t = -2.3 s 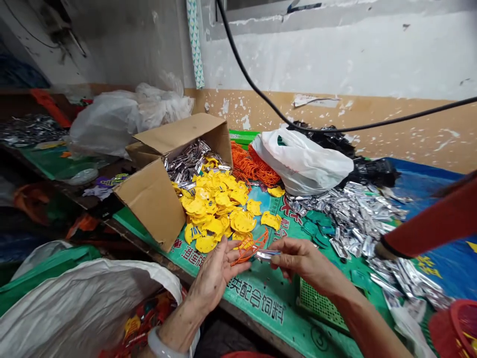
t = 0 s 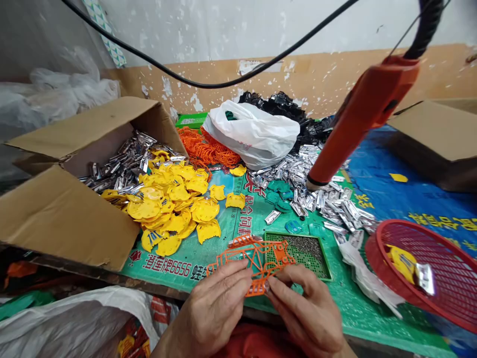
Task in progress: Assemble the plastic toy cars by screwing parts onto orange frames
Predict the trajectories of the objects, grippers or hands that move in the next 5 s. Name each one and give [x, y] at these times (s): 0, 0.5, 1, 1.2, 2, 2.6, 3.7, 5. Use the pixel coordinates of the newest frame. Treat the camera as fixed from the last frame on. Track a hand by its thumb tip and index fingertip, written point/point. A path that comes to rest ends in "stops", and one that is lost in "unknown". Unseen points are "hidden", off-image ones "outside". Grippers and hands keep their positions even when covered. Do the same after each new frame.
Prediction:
orange toy car frame: [253, 263] [254, 262] [262, 264] [262, 263] [257, 269] [245, 274] [231, 270] [247, 275]
silver side panel: hidden hidden [261, 283] [261, 285] [259, 289] hidden [226, 261] [244, 269]
orange electric screwdriver: [358, 121] [358, 121] [358, 121] [358, 121] [358, 121] [358, 121] [329, 181] [348, 215]
left hand: [235, 297]/[258, 282] [241, 291]/[257, 274] [241, 288]/[253, 287] [240, 289]/[253, 291] [246, 288]/[256, 288] [249, 291]/[255, 304] [231, 266]/[232, 258] [250, 275]/[253, 272]
right hand: [273, 285]/[264, 284] [274, 284]/[260, 277] [282, 288]/[270, 279] [281, 287]/[267, 277] [273, 294]/[264, 292] [246, 282]/[246, 260] [289, 207]/[298, 195] [294, 227]/[304, 227]

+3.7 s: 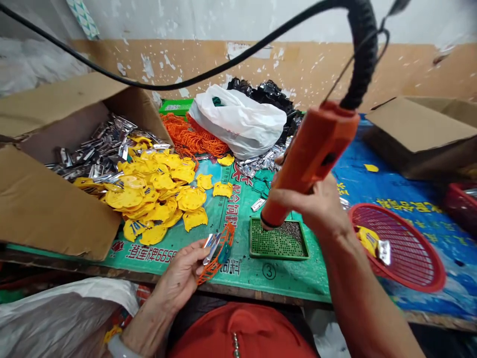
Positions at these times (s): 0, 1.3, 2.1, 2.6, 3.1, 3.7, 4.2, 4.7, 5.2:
orange toy car frame: [216, 254] [232, 257] [237, 257] [231, 265] [231, 267] [230, 270] [230, 253] stops
silver side panel: [212, 246] [229, 252] [235, 254] [233, 255] [234, 256] [232, 259] [227, 250] stops
orange electric screwdriver: [307, 164] [322, 197] [334, 194] [319, 187] [319, 192] [322, 207] [333, 197] [326, 199] [322, 202]
left hand: [217, 250]/[217, 244] [234, 257]/[238, 255] [239, 261]/[244, 261] [238, 262]/[241, 265] [239, 264]/[241, 267] [240, 265]/[243, 262] [234, 256]/[234, 257] [232, 257]/[234, 257] [231, 258]/[230, 244]
right hand: [270, 190]/[279, 179] [275, 211]/[284, 210] [272, 211]/[285, 202] [245, 218]/[254, 217] [240, 220]/[252, 215] [237, 240]/[247, 237] [277, 212]/[289, 214] [275, 213]/[287, 211] [272, 216]/[283, 213]

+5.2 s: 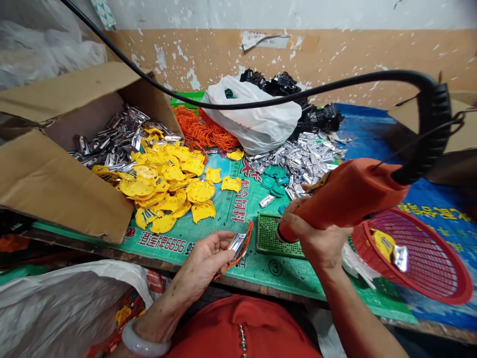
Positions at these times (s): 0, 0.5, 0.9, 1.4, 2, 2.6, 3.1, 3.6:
orange toy car frame: [238, 250] [246, 243] [247, 243] [248, 243] [247, 248] [248, 245] stops
orange electric screwdriver: [343, 199] [383, 187] [364, 189] [350, 201] [348, 204] [380, 192] [357, 212] [341, 218]
left hand: [239, 251]/[238, 237] [244, 252]/[249, 235] [245, 252]/[244, 229] [243, 250]/[247, 233] [243, 253]/[244, 237] [243, 252]/[243, 235] [247, 257]/[250, 239] [244, 258]/[248, 238]
right hand: [284, 212]/[296, 209] [307, 203]/[317, 204] [291, 208]/[305, 208] [288, 215]/[300, 212] [283, 218]/[297, 217] [301, 209]/[309, 211] [300, 221]/[324, 176] [273, 235]/[297, 176]

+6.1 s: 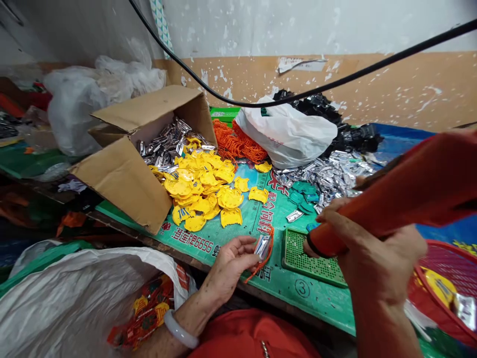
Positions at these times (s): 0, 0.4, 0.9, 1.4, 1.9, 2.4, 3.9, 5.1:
orange toy car frame: [261, 256] [250, 263] [246, 243] [245, 256] [248, 249] [254, 255] [259, 245] [261, 247]
silver side panel: [262, 247] [254, 244] [237, 249] [232, 256] [237, 257] [242, 258] hidden hidden
orange electric screwdriver: [399, 194] [411, 118] stops
yellow toy car hood: [259, 195] [259, 195] [259, 195] [250, 195] [255, 229] [260, 234] [292, 257] [288, 257]
left hand: [263, 257]/[259, 243] [252, 248]/[253, 236] [243, 229]/[247, 224] [236, 236]/[239, 229] [253, 239]/[260, 223] [247, 245]/[256, 227] [268, 278]/[287, 253] [261, 283]/[288, 256]
right hand: [323, 214]/[338, 201] [277, 268]/[256, 236] [246, 248]/[250, 232] [253, 198]/[257, 193] [261, 242]/[250, 234] [256, 242]/[259, 228] [277, 283]/[295, 238] [273, 282]/[289, 241]

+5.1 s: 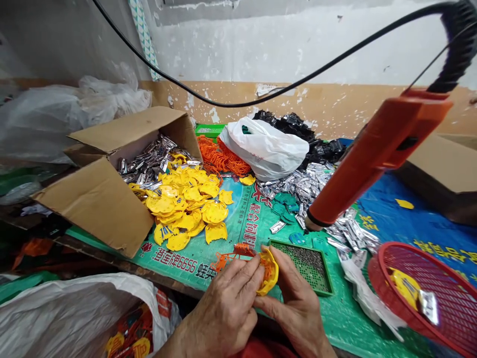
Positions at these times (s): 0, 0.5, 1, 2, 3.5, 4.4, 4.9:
orange toy car frame: [243, 262] [243, 263] [239, 321] [244, 315] [250, 317] [251, 323] [251, 324]
silver side panel: hidden hidden [222, 312] [228, 311] [234, 308] [235, 315] [235, 317]
orange electric screwdriver: [374, 159] [374, 159] [374, 159] [374, 159] [358, 230] [376, 236] [387, 227]
yellow toy car hood: [268, 271] [268, 274] [251, 274] [251, 271] [257, 273] [258, 277] [259, 277]
left hand: [244, 301]/[268, 269] [254, 297]/[270, 272] [248, 270]/[252, 285] [259, 276]/[262, 280] [264, 275]/[265, 280] [264, 280]/[266, 284] [266, 280]/[262, 288]
right hand: [255, 298]/[269, 253] [256, 301]/[270, 252] [257, 271]/[250, 266] [258, 275]/[254, 266] [304, 239]/[312, 224] [311, 243]/[326, 242] [306, 237]/[315, 237]

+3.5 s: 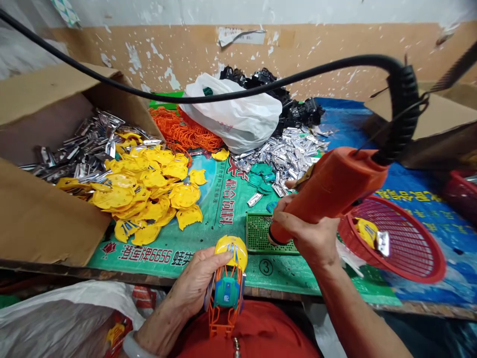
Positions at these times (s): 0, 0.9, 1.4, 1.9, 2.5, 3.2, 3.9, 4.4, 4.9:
silver side panel: [209, 293] [210, 299] [210, 302] [210, 301] [210, 302] [210, 304] [213, 299] [215, 294] [214, 292]
orange electric screwdriver: [328, 192] [346, 195] [359, 186] [325, 184] [319, 191] [321, 194] [343, 203] [358, 199] [346, 201]
left hand: [238, 254]/[242, 256] [239, 258]/[242, 260] [240, 258]/[238, 265] [240, 257]/[241, 260] [241, 255]/[241, 258] [240, 257]/[241, 264] [238, 255]/[241, 259] [238, 253]/[243, 253] [238, 252]/[243, 253]
right hand: [274, 211]/[283, 193] [281, 214]/[296, 210] [269, 212]/[279, 211] [244, 218]/[251, 222] [237, 224]/[244, 224] [238, 224]/[246, 225] [259, 231]/[275, 192] [285, 218]/[296, 224] [280, 218]/[294, 227]

